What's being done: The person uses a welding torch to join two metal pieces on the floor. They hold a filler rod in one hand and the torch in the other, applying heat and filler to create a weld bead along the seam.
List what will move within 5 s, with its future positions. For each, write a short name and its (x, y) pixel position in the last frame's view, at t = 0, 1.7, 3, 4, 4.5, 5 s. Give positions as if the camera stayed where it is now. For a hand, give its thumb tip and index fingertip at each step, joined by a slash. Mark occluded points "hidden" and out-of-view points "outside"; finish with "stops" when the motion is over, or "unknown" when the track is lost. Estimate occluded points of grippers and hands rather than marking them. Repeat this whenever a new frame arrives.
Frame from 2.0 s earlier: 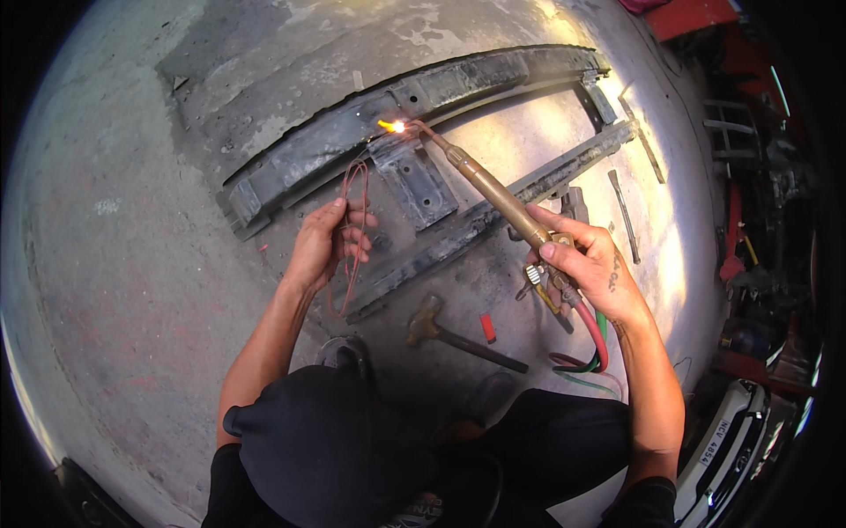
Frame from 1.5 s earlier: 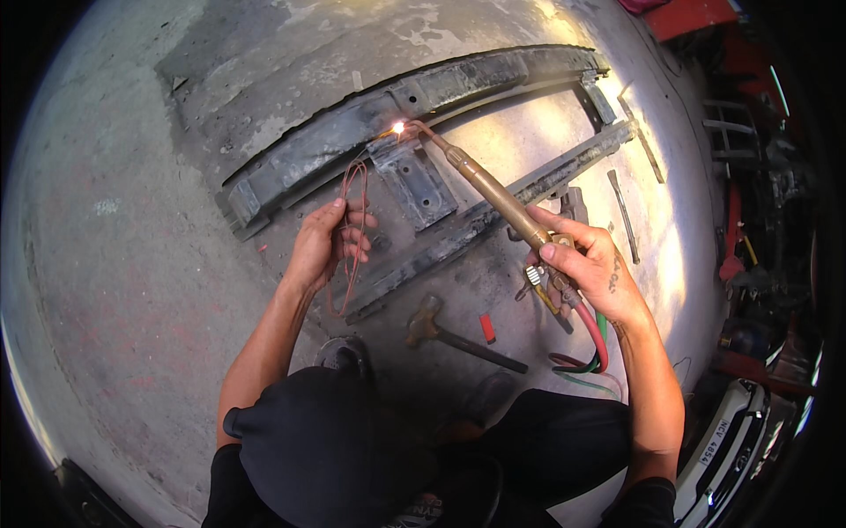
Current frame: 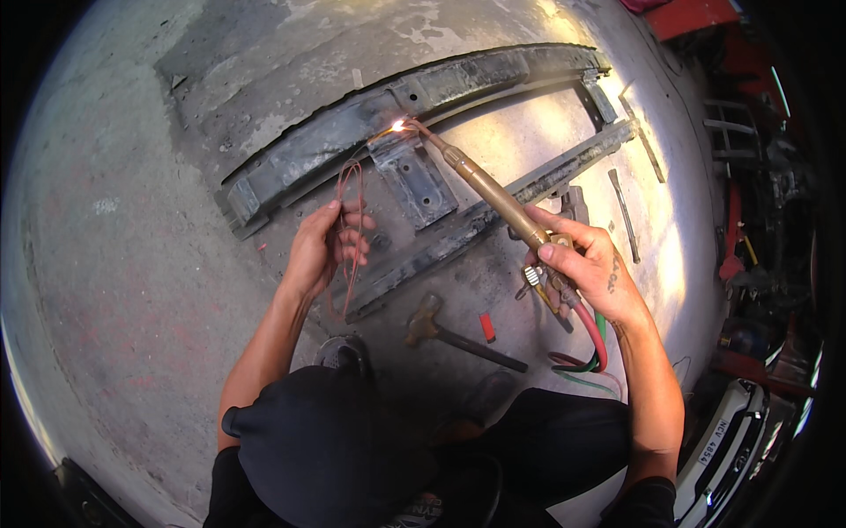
looped copper filler rod: (348, 236) (343, 258) (358, 233) (361, 230) stops
left hand: (333, 201)/(361, 206) (320, 267)/(343, 254) (334, 239)/(357, 233) (337, 233)/(361, 228) stops

